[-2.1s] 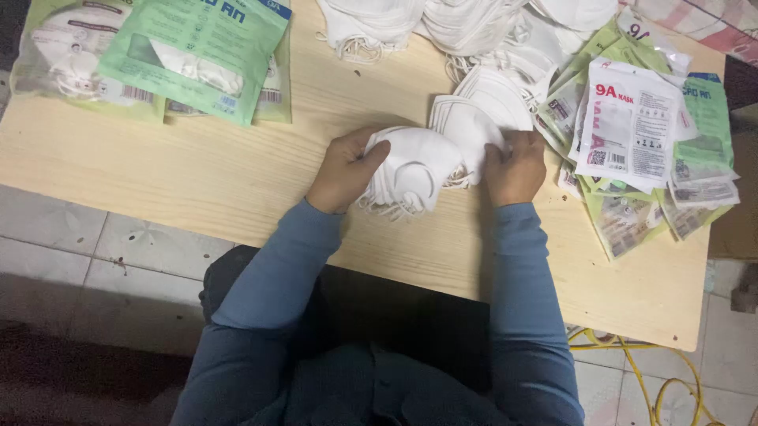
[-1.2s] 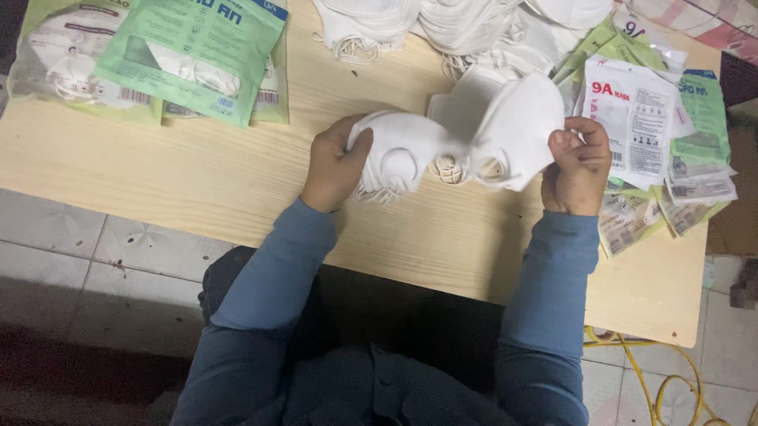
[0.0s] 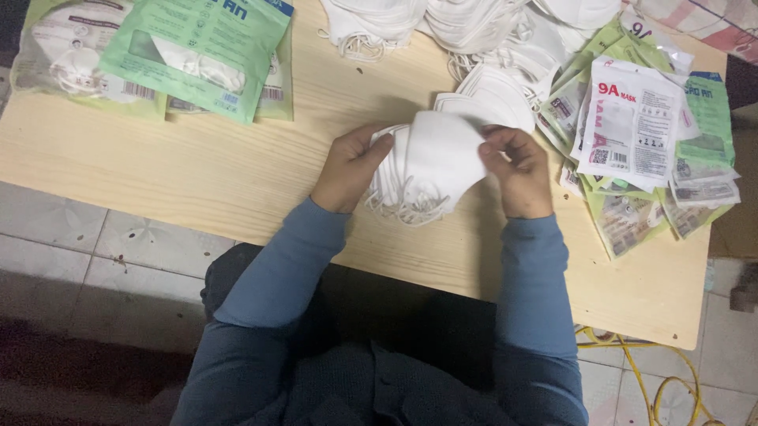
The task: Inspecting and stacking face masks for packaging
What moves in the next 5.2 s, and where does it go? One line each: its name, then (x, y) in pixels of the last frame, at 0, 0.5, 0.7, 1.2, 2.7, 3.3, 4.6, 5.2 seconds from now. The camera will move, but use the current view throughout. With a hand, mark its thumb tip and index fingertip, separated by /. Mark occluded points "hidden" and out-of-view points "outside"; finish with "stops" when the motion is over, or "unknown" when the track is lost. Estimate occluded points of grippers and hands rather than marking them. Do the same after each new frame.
stack of white face masks: (397, 172) (430, 177) (433, 179) (419, 181) (435, 198) (438, 189) (411, 190) (410, 191)
left hand: (392, 133)/(401, 125) (408, 137)/(415, 126) (403, 131)/(400, 117) (411, 155)/(416, 138) (442, 176)/(439, 164) (437, 191)/(422, 134) (414, 128)/(429, 140) (417, 134)/(428, 146)
right hand: (480, 145)/(489, 143) (451, 161)/(478, 117) (442, 165)/(461, 131) (439, 188)/(443, 150) (439, 194)/(456, 171) (436, 196)/(448, 175) (441, 191)/(441, 172) (426, 205)/(434, 168)

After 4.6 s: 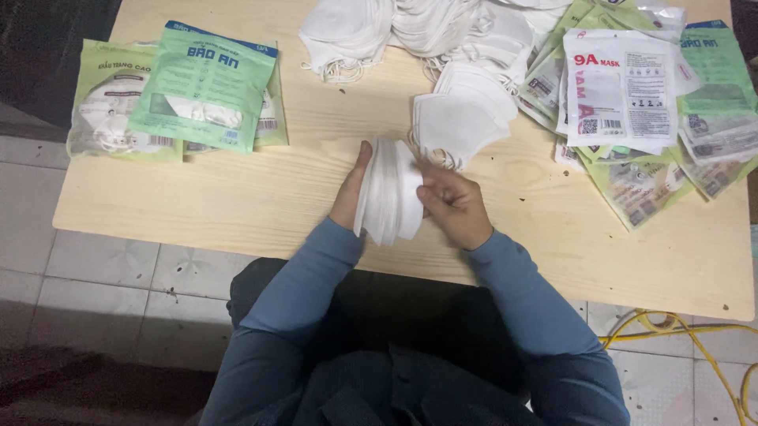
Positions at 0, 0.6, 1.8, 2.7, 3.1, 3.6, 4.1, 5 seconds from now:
right hand: (417, 188)/(415, 171) (407, 204)/(410, 169) (408, 205)/(407, 183) (415, 200)/(415, 168) (407, 205)/(407, 183) (414, 197)/(409, 176) stops

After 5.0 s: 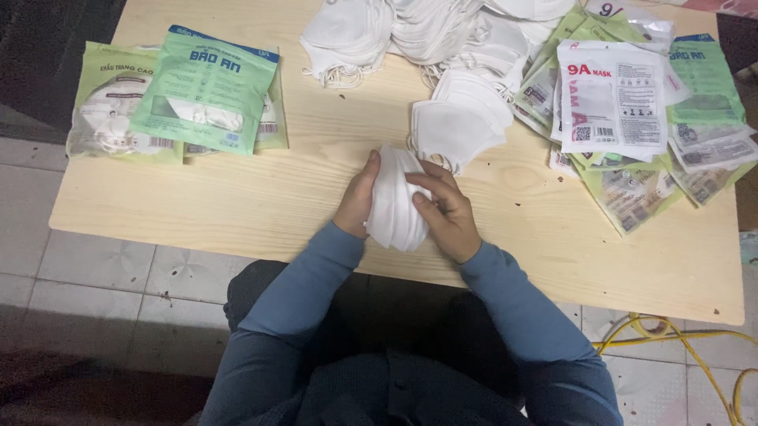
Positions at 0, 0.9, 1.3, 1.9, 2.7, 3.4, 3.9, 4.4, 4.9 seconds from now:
stack of white face masks: (397, 199) (434, 166) (424, 180) (450, 199) (414, 168) (449, 178) (479, 156) (485, 153) (495, 164)
white 9A mask pouch: (612, 97) (612, 97) (612, 97) (612, 97) (608, 85) (441, 118) (338, 96) (334, 131) (336, 180)
left hand: (377, 152)/(399, 153) (415, 191)/(416, 166) (415, 194)/(416, 172) (445, 223)/(455, 186) (559, 140)/(564, 150) (379, 106)/(387, 106) (335, 107)/(336, 94) (381, 165)/(377, 139) (387, 188)/(364, 163)
right hand: (416, 195)/(408, 177) (453, 175)/(467, 152) (435, 206)/(445, 171) (452, 222)/(452, 182) (454, 215)/(448, 209) (455, 191)/(454, 168) (485, 173)/(486, 160) (486, 170)/(485, 159) (494, 176)/(503, 150)

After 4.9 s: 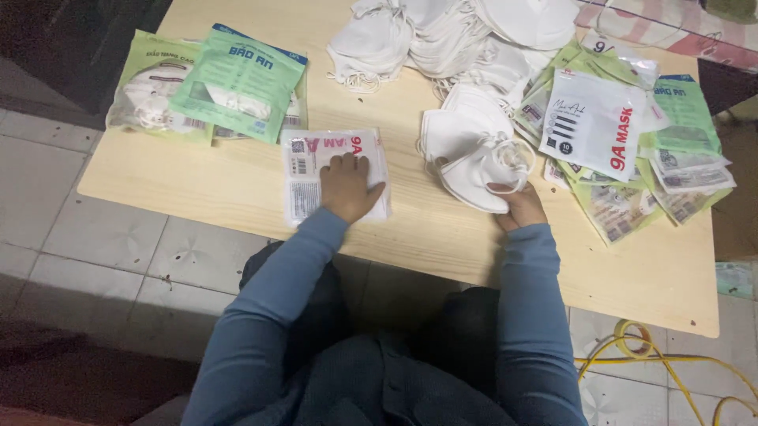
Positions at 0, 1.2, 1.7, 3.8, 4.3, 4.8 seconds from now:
stack of white face masks: (486, 174) (385, 185) (356, 182) hidden hidden hidden
white 9A mask pouch: (334, 175) (324, 168) (324, 179) (234, 86) stops
left hand: (382, 187)/(362, 162) (347, 170)/(345, 170) (380, 203)/(380, 198) unknown
right hand: (484, 185)/(494, 162) (377, 200)/(385, 176) (365, 206)/(369, 192) (450, 248)/(448, 232) (454, 238)/(454, 221) (461, 239)/(460, 223)

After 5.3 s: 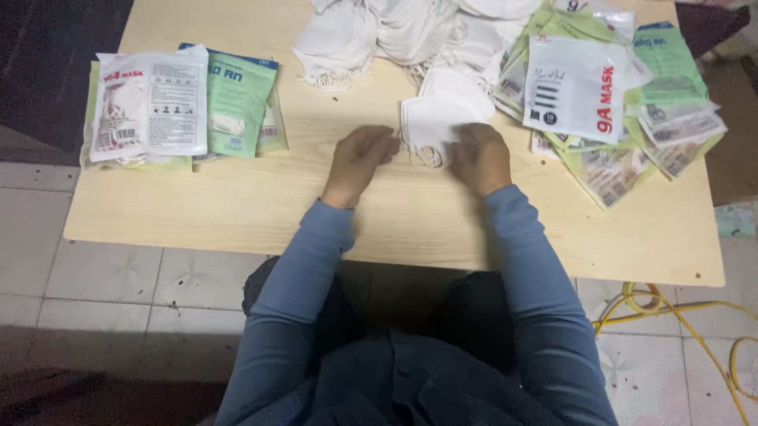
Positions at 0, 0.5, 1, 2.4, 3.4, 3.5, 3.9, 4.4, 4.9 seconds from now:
small stack of white face masks: (441, 123) (438, 123) (454, 137) (390, 160) (377, 164) (379, 164) (377, 152) stops
white face mask: hidden hidden hidden (431, 124) (408, 160) (407, 161) hidden hidden hidden
left hand: (387, 137)/(391, 132) (387, 145)/(389, 143) (388, 152)/(386, 146) (370, 137)/(378, 135) (369, 133)/(380, 131) (372, 134)/(383, 132) (355, 132)/(366, 129) (351, 128)/(362, 126) (350, 127)/(361, 124)
right hand: (452, 144)/(458, 125) (456, 138)/(467, 117) (474, 142)/(483, 122) (443, 131)/(463, 103) (426, 142)/(430, 141) (424, 144)/(429, 143) (438, 122)/(446, 107) (460, 130)/(461, 119) (441, 137)/(453, 106)

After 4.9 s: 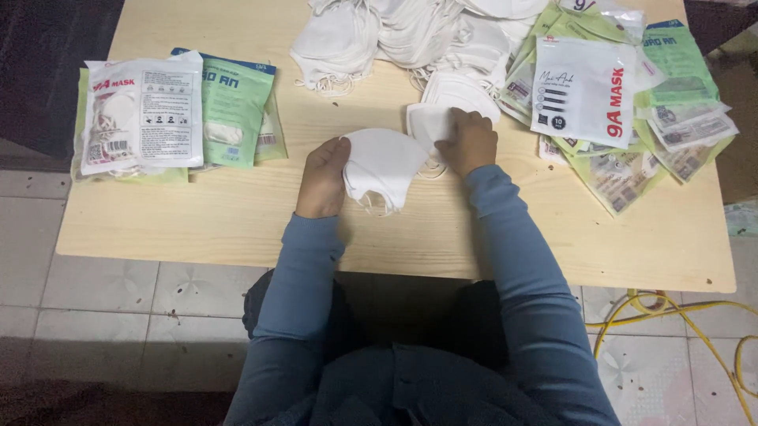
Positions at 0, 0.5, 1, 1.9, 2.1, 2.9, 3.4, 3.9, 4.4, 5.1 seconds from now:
small stack of white face masks: (383, 164) (374, 160) (381, 175) (408, 181) (409, 177) (384, 170) (406, 173) (408, 175) (394, 164) (398, 175)
white face mask: (441, 127) (454, 136) (424, 171) hidden hidden hidden hidden hidden hidden hidden
white face mask: hidden hidden (442, 120) (442, 120) (436, 124) (430, 162) hidden hidden hidden hidden
white face mask: hidden hidden hidden hidden hidden (462, 107) (462, 107) (464, 116) (463, 128) (415, 173)
left hand: (348, 137)/(359, 133) (343, 138)/(353, 134) (379, 145)/(384, 142) (391, 156)/(397, 150) (385, 152)/(394, 145) (373, 144)/(379, 136) (383, 150)/(389, 142) (386, 151)/(393, 143) (369, 144)/(375, 137) (383, 150)/(388, 142)
right hand: (442, 143)/(455, 111) (467, 139)/(472, 133) (438, 172)/(445, 162) (428, 158)/(432, 153) (447, 127)/(453, 115) (444, 146)/(448, 143) (441, 145)/(444, 140) (468, 137)/(492, 111) (478, 123)/(486, 119) (426, 164)/(431, 160)

